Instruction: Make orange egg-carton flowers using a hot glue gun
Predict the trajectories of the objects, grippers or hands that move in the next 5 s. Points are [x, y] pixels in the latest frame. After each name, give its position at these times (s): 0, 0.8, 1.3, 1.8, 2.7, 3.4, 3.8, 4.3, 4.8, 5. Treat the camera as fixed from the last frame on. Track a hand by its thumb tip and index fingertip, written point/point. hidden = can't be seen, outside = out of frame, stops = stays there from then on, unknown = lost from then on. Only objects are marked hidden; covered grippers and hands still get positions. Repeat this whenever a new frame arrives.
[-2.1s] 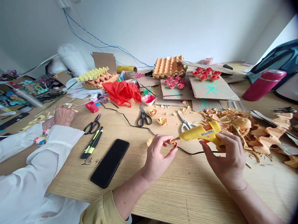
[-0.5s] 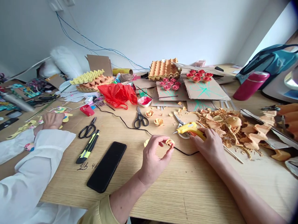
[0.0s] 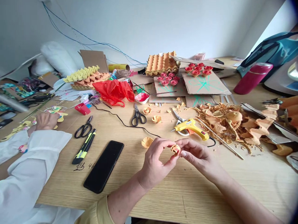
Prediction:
orange egg-carton flower bud: [176, 149] [176, 152] [177, 153] [177, 154] [178, 153] [178, 155] [177, 155] [176, 157] [176, 157] [176, 154]
left hand: [175, 152]/[176, 147] [176, 154]/[177, 152] [177, 154]/[178, 152] [180, 155]/[180, 153] [180, 155]/[179, 153] [180, 156]/[180, 153] [179, 156]/[180, 154] stops
right hand: [180, 151]/[176, 148] [181, 152]/[177, 152] stops

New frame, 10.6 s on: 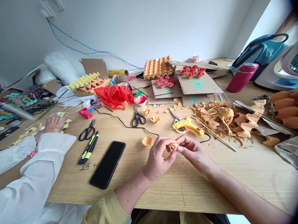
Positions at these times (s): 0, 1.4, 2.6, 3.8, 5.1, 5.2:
left hand: [176, 149]/[177, 145] [166, 142]/[167, 147] [178, 150]/[176, 146] [177, 151]/[176, 147] stops

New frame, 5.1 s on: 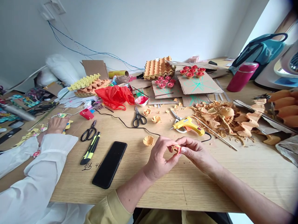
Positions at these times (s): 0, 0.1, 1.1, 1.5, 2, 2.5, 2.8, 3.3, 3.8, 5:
left hand: [179, 152]/[178, 147] [179, 152]/[178, 147] [176, 150]/[177, 147] [179, 153]/[178, 146] [174, 155]/[177, 144] [177, 151]/[177, 147] [177, 151]/[177, 148] [177, 149]/[176, 147] [176, 150]/[176, 146] [177, 152]/[175, 143]
right hand: [180, 149]/[176, 148] [180, 149]/[177, 147] [179, 150]/[175, 146] [181, 149]/[175, 146] [182, 148]/[178, 145] [180, 150]/[178, 145] [180, 150]/[177, 145] [180, 150]/[178, 144] [180, 149]/[178, 144] [181, 147]/[177, 141]

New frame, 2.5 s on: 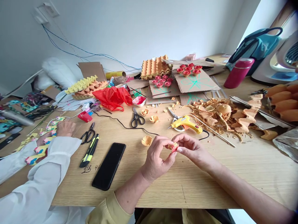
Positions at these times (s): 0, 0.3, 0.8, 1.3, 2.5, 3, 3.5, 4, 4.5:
orange egg-carton flower bud: [173, 147] [174, 147] [174, 147] [173, 146] [174, 145] [175, 149] [169, 144] [167, 142] [164, 140]
left hand: [174, 150]/[174, 146] [174, 150]/[174, 147] [174, 149]/[173, 146] [174, 149]/[173, 145] [174, 151]/[172, 142] [174, 152]/[180, 144] [173, 147]/[172, 141] [169, 144]/[171, 139] [165, 141]/[168, 136]
right hand: [177, 149]/[175, 144] [177, 149]/[174, 144] [177, 149]/[175, 144] [176, 148]/[175, 143] [178, 146]/[174, 140] [177, 143]/[174, 144] [185, 131]/[184, 131] [183, 129]/[189, 122] [187, 126]/[193, 119]

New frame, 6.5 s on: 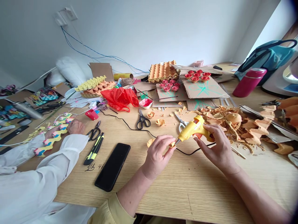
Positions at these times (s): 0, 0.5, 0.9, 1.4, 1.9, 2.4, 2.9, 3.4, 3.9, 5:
yellow hot glue gun: [195, 128] [195, 128] [196, 128] [198, 128] [202, 124] [195, 126] [199, 127] stops
orange egg-carton flower bud: [172, 144] [172, 145] [172, 145] [172, 145] [169, 143] [168, 141] [173, 145] [173, 144] [176, 147] [181, 148]
left hand: [173, 146]/[177, 141] [172, 147]/[177, 141] [172, 146]/[177, 141] [171, 145]/[177, 142] [168, 143]/[174, 141] [166, 142]/[172, 139] [171, 147]/[178, 144] [171, 146]/[176, 144] [174, 148]/[179, 146] [179, 150]/[184, 147]
right hand: [196, 138]/[201, 127] [198, 137]/[203, 127] [198, 137]/[204, 127] [198, 138]/[207, 128] [199, 135]/[209, 126] [195, 133]/[202, 128] [183, 148]/[177, 132] [223, 139]/[219, 151] [185, 155]/[181, 160] [185, 150]/[183, 148]

